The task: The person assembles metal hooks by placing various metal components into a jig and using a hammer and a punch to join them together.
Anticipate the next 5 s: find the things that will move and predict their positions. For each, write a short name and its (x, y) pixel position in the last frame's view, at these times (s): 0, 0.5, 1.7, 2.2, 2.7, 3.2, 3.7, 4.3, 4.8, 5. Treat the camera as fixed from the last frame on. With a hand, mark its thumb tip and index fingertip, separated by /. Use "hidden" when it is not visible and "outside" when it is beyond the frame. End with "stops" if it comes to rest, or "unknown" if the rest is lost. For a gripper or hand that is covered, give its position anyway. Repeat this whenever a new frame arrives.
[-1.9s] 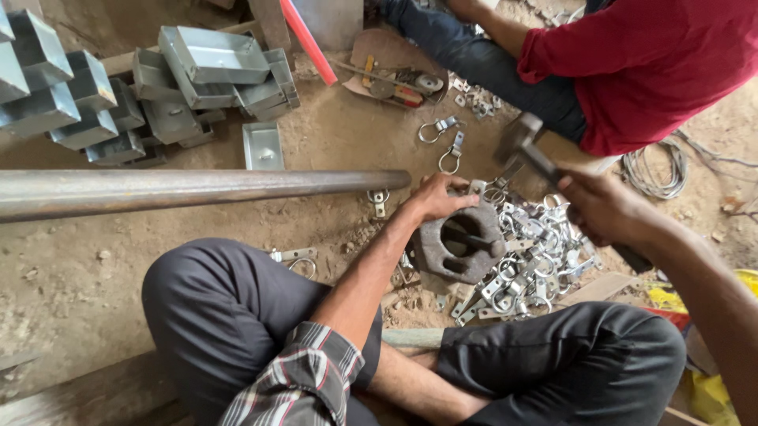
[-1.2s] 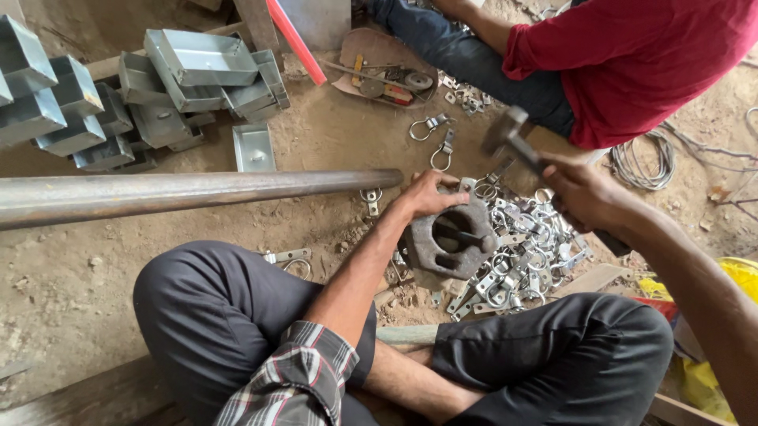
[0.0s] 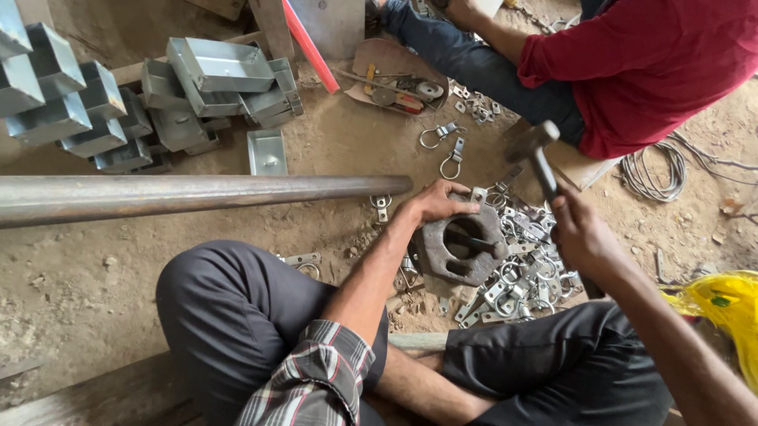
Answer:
ball-peen hammer: (551, 189) (548, 195) (559, 300) (549, 296) (480, 279) (481, 302) stops
small folded metal bracket: (477, 194) (477, 195) (423, 131) (434, 191) (429, 187) (473, 232) (471, 234) (469, 235) (470, 248) (472, 243)
left hand: (476, 212)/(473, 198) (473, 214)/(470, 197) (433, 142)/(432, 130) (446, 194)/(453, 191) (430, 194)/(440, 195) (472, 254)/(479, 226) (471, 248)/(474, 230) (470, 249)/(468, 236) (476, 255)/(471, 251) (473, 258)/(480, 233)
right hand: (558, 201)/(555, 188) (556, 204)/(552, 195) (570, 328)/(560, 302) (562, 324)/(553, 300) (484, 311)/(496, 273) (469, 275)/(505, 206) (470, 257)/(476, 224) (473, 257)/(472, 236) (475, 259)/(474, 258) (481, 256)/(475, 255)

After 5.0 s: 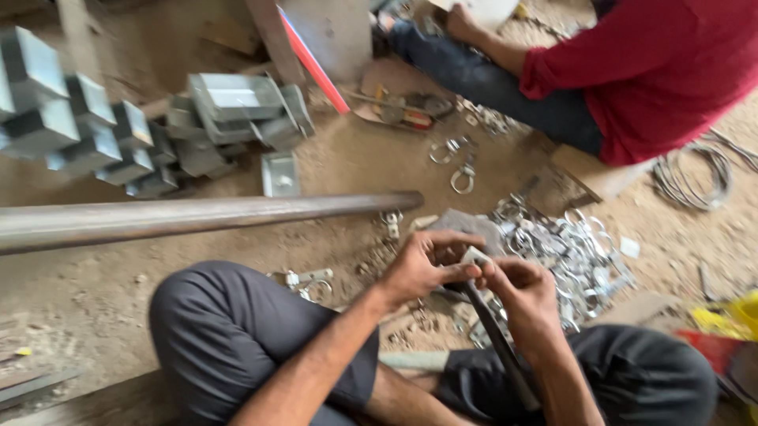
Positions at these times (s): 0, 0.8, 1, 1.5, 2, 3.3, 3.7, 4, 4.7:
small folded metal bracket: (475, 257) (469, 236) (471, 236) (461, 238) (463, 239) (451, 241) (450, 242) (450, 242) (443, 240)
left hand: (471, 273)/(481, 246) (465, 246)/(470, 234) (462, 245)/(468, 235) (473, 248)/(474, 245) (458, 248)/(468, 247) (457, 246)/(457, 240) (453, 239)/(457, 240) (454, 241)/(458, 242) (446, 238)/(449, 240)
right hand: (486, 270)/(481, 269) (467, 268)/(474, 237) (472, 265)/(475, 240) (469, 272)/(475, 242) (468, 270)/(475, 241) (467, 271)/(467, 247) (465, 273)/(465, 248) (466, 272)/(466, 249) (470, 280)/(489, 236)

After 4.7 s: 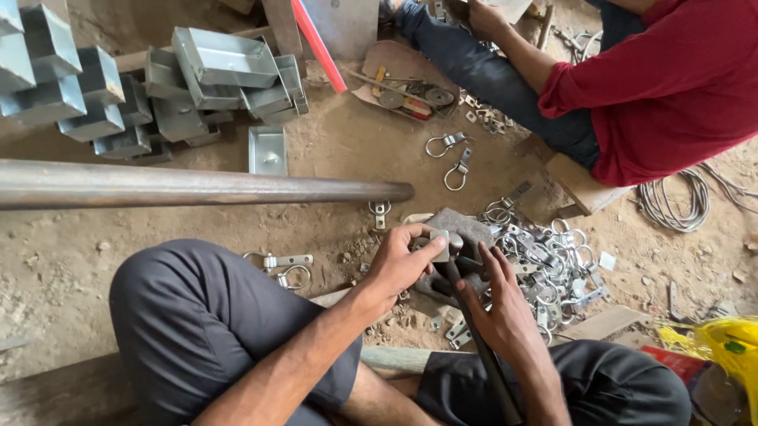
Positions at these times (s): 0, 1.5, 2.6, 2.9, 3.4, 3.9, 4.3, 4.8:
right hand: (463, 286)/(484, 243) (464, 286)/(482, 248) (464, 287)/(483, 248) (465, 285)/(483, 248) (463, 286)/(481, 247) (465, 286)/(481, 248) (467, 285)/(489, 246) (478, 282)/(485, 257)

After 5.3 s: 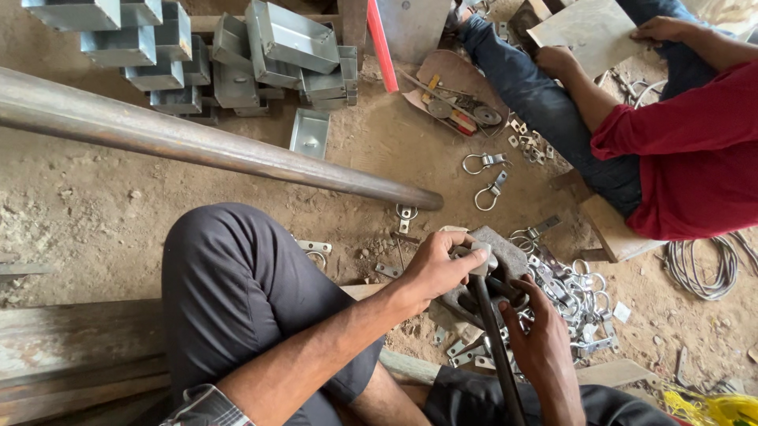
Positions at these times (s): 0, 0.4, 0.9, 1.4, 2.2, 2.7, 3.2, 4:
right hand: (504, 305)/(515, 283) (504, 305)/(519, 280) (519, 298)/(533, 274) (505, 297)/(514, 273) (541, 290)/(546, 276) (530, 297)/(528, 293) (536, 295)/(530, 294) (539, 292)/(531, 293)

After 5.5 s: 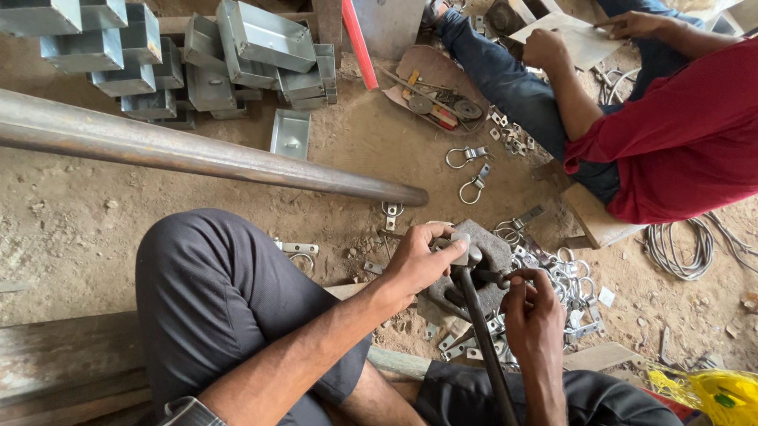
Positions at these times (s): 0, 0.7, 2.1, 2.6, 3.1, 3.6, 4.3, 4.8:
ball-peen hammer: (480, 323) (480, 323) (480, 323) (480, 323) (480, 323) (480, 323) (477, 314) (480, 296)
small folded metal bracket: (459, 246) (459, 247) (461, 250) (460, 251) (460, 251) (457, 242) (447, 260) (452, 265)
left hand: (467, 244)/(466, 249) (466, 244)/(466, 247) (466, 247)/(467, 250) (465, 249)/(465, 253) (465, 249)/(465, 253) (458, 244)/(457, 241) (443, 254)/(441, 226) (425, 218)/(418, 208)
right hand: (521, 278)/(512, 280) (518, 280)/(512, 279) (521, 280)/(513, 281) (521, 284)/(514, 284) (519, 284)/(512, 282) (515, 284)/(516, 278) (472, 341)/(487, 299) (461, 330)/(487, 291)

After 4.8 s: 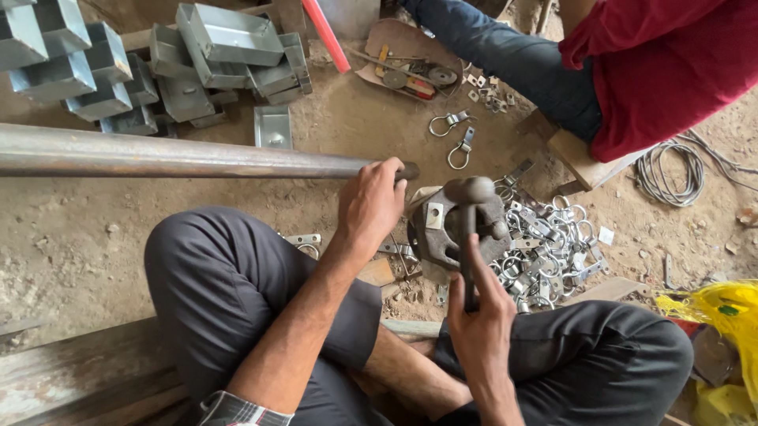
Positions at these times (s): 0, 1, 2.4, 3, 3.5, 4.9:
ball-peen hammer: (469, 243) (450, 245) (469, 263) (468, 258) (466, 258) (472, 266)
small folded metal bracket: (435, 215) (418, 207) (480, 116) (427, 187) (428, 196) hidden
left hand: (405, 180)/(397, 171) (412, 193)/(402, 189) (457, 131)/(471, 126) (420, 191)/(423, 177) (424, 202)/(421, 198) (437, 241)/(448, 225)
right hand: (453, 274)/(470, 232) (445, 276)/(456, 234) (479, 298)/(489, 252) (460, 291)/(482, 251) (456, 291)/(477, 251) (478, 298)/(486, 260)

